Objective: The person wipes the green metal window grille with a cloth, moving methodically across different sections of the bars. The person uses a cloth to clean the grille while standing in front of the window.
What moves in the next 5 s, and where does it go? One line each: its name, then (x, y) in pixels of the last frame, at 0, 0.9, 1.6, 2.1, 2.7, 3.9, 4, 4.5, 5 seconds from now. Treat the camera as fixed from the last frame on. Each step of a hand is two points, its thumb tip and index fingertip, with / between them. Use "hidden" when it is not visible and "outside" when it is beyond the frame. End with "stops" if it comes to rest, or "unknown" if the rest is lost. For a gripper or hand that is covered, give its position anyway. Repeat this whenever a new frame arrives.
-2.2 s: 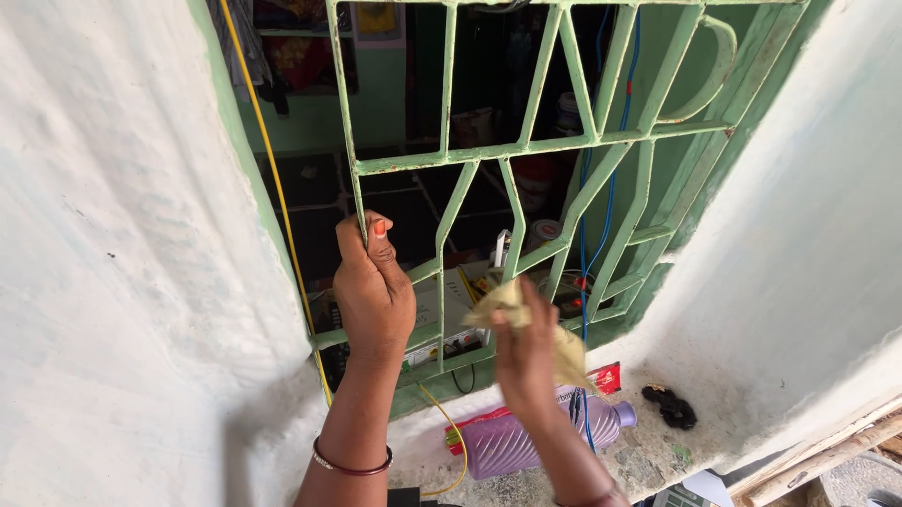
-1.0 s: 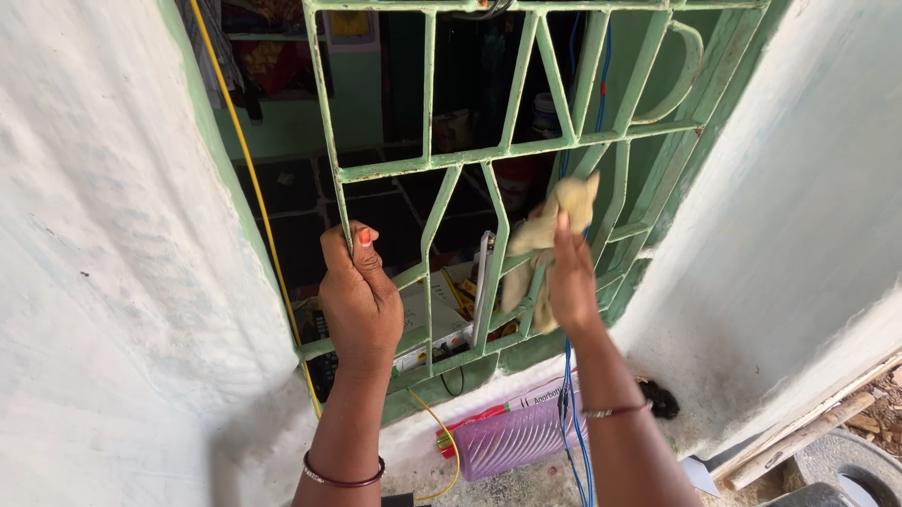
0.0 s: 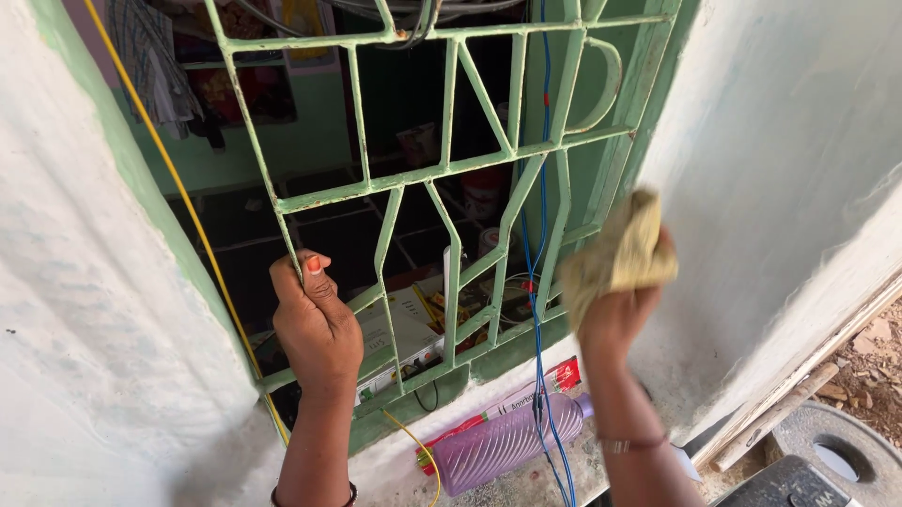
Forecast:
yellowish cleaning cloth: (620, 258) (571, 251) (569, 277) (565, 308) (567, 326) (550, 176) (533, 199) (578, 210) (526, 120)
right hand: (622, 256)/(635, 225) (579, 257)/(593, 234) (548, 284)/(555, 275) (580, 321)/(581, 300) (567, 315)/(552, 319) (503, 185)/(527, 166) (496, 204)/(513, 181) (565, 193)/(591, 163) (500, 141)/(531, 90)

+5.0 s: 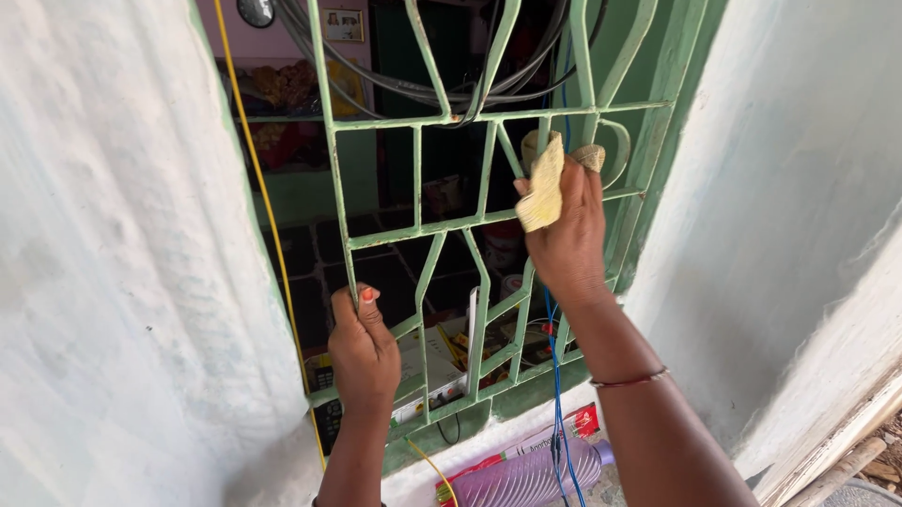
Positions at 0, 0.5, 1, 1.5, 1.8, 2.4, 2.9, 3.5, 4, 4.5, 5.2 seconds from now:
yellowish cleaning cloth: (547, 180) (524, 217) (423, 260) (333, 255) (371, 296) (685, 191) (636, 211) (671, 171) (683, 150) (670, 161) (673, 171)
left hand: (367, 294)/(376, 298) (369, 296)/(376, 299) (372, 294)/(378, 298) (378, 303)/(379, 305) (398, 315)/(376, 298) (363, 298)/(373, 304) (362, 298)/(372, 303) (363, 297)/(373, 301) (361, 296)/(372, 301) (363, 295)/(373, 299) (370, 290)/(377, 296)
right hand: (525, 196)/(552, 158) (480, 222)/(506, 177) (435, 265)/(441, 207) (364, 253)/(353, 188) (392, 276)/(373, 224) (651, 193)/(663, 175) (609, 206)/(628, 178) (654, 164)/(673, 152) (662, 140)/(683, 126) (637, 146)/(657, 129) (640, 158)/(657, 148)

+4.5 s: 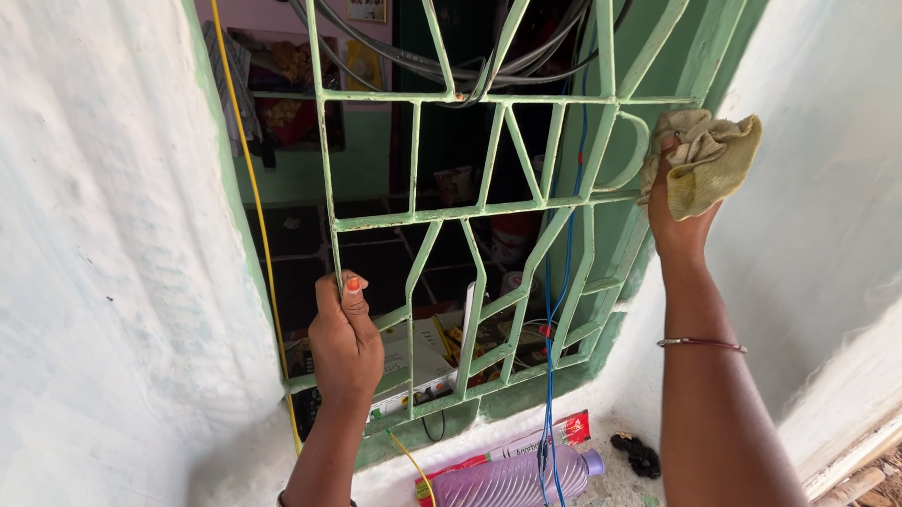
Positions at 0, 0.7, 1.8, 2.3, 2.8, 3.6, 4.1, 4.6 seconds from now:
yellowish cleaning cloth: (702, 162) (704, 174) (707, 187) (702, 186) (660, 243) (500, 329) (516, 379) (648, 290)
left hand: (354, 283)/(366, 287) (362, 278)/(370, 284) (357, 273)/(367, 280) (363, 287)/(371, 293) (362, 294)/(369, 303) (361, 296)/(365, 304) (363, 299)/(364, 302) (366, 302)/(368, 311)
right hand: (667, 143)/(691, 125) (669, 157)/(688, 147) (680, 166)/(696, 161) (680, 167)/(693, 164) (652, 232)/(660, 217) (494, 309)/(506, 263) (507, 371)/(517, 317) (643, 256)/(632, 266)

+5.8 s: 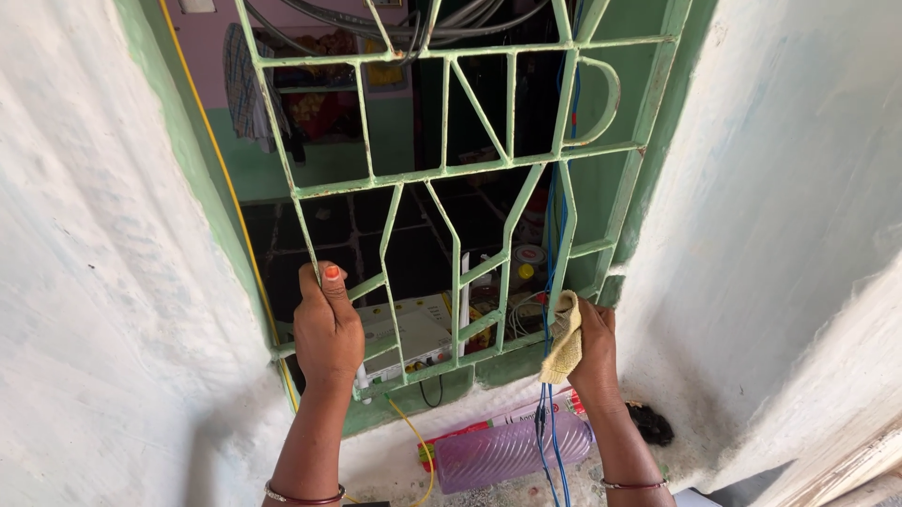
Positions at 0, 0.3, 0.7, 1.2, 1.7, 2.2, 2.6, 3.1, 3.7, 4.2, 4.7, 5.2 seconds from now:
yellowish cleaning cloth: (564, 339) (586, 347) (471, 366) (486, 420) (505, 387) (486, 411) (422, 418) (373, 446) (561, 402) (571, 338) (597, 409) (546, 433)
left hand: (332, 270)/(342, 280) (334, 270)/(343, 282) (334, 270)/(343, 281) (332, 268)/(341, 279) (334, 270)/(344, 281) (333, 269)/(343, 280) (331, 268)/(340, 278) (330, 269)/(339, 277) (332, 269)/(341, 278) (336, 267)/(343, 277) (334, 268)/(340, 279) (359, 281)/(317, 257)
right hand: (556, 334)/(567, 298) (581, 334)/(592, 307) (476, 347)/(478, 313) (487, 408)/(484, 377) (497, 386)/(515, 356) (485, 393)/(477, 370) (436, 394)/(429, 358) (390, 415)/(371, 382) (575, 371)/(547, 368) (571, 332)/(574, 314) (574, 388)/(577, 367) (591, 408)/(544, 389)

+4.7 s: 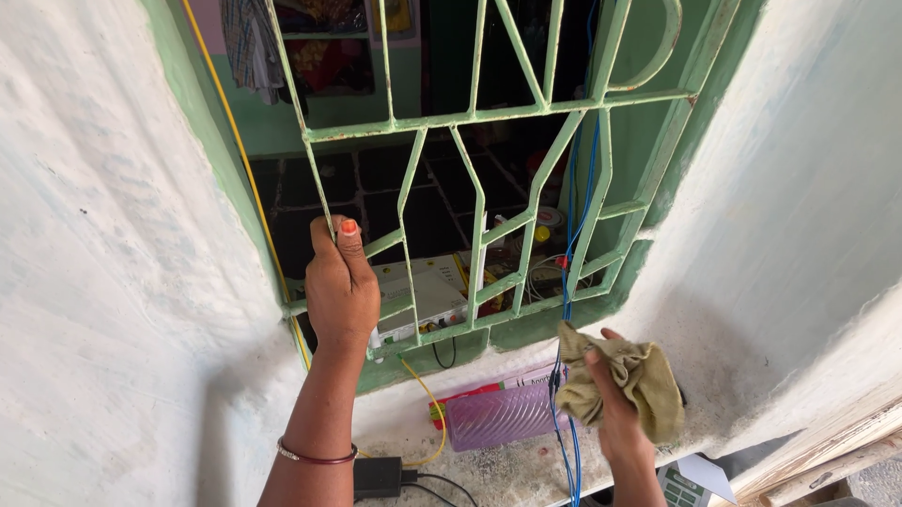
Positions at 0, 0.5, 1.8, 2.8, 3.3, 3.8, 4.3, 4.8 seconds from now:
yellowish cleaning cloth: (620, 382) (566, 404) (434, 139) (402, 330) (386, 137) (382, 190) (382, 315) (537, 175)
left hand: (349, 223)/(355, 236) (378, 239)/(331, 210) (449, 171)/(461, 127) (418, 370)/(428, 348) (369, 178)/(379, 115) (365, 215)/(375, 205) (374, 320)/(383, 299) (550, 215)/(569, 171)
right hand: (597, 359)/(601, 337) (617, 381)/(566, 359) (619, 152)/(681, 84) (611, 160)/(676, 84) (613, 159)/(679, 82) (614, 161)/(681, 81) (611, 161)/(677, 81) (594, 153)/(680, 83)

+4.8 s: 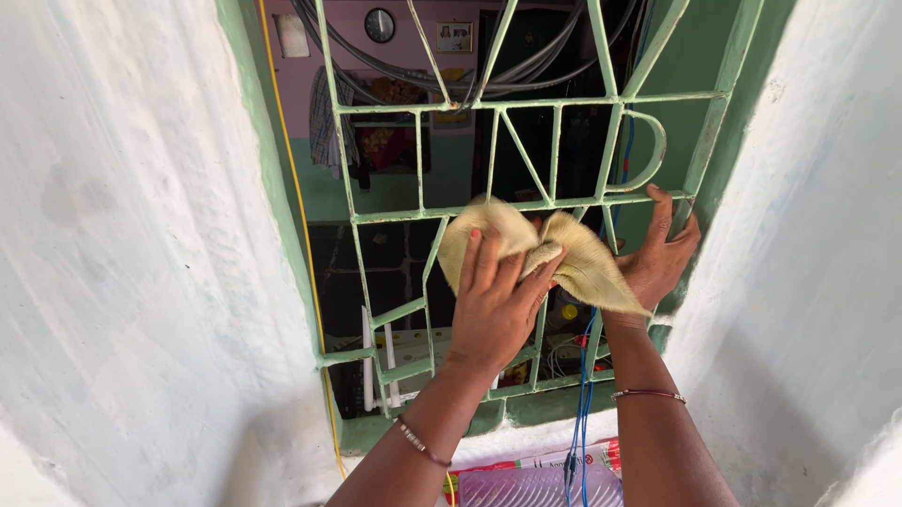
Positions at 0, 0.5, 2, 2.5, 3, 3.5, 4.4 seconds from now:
yellowish cleaning cloth: (533, 253) (509, 358) (407, 402) (448, 413) (511, 399) (519, 403) (474, 401)
left hand: (545, 287)/(558, 252) (531, 385)/(546, 367) (412, 420)/(416, 407) (457, 415)/(462, 401) (524, 414)/(527, 401) (546, 424)/(545, 411) (479, 416)/(468, 403)

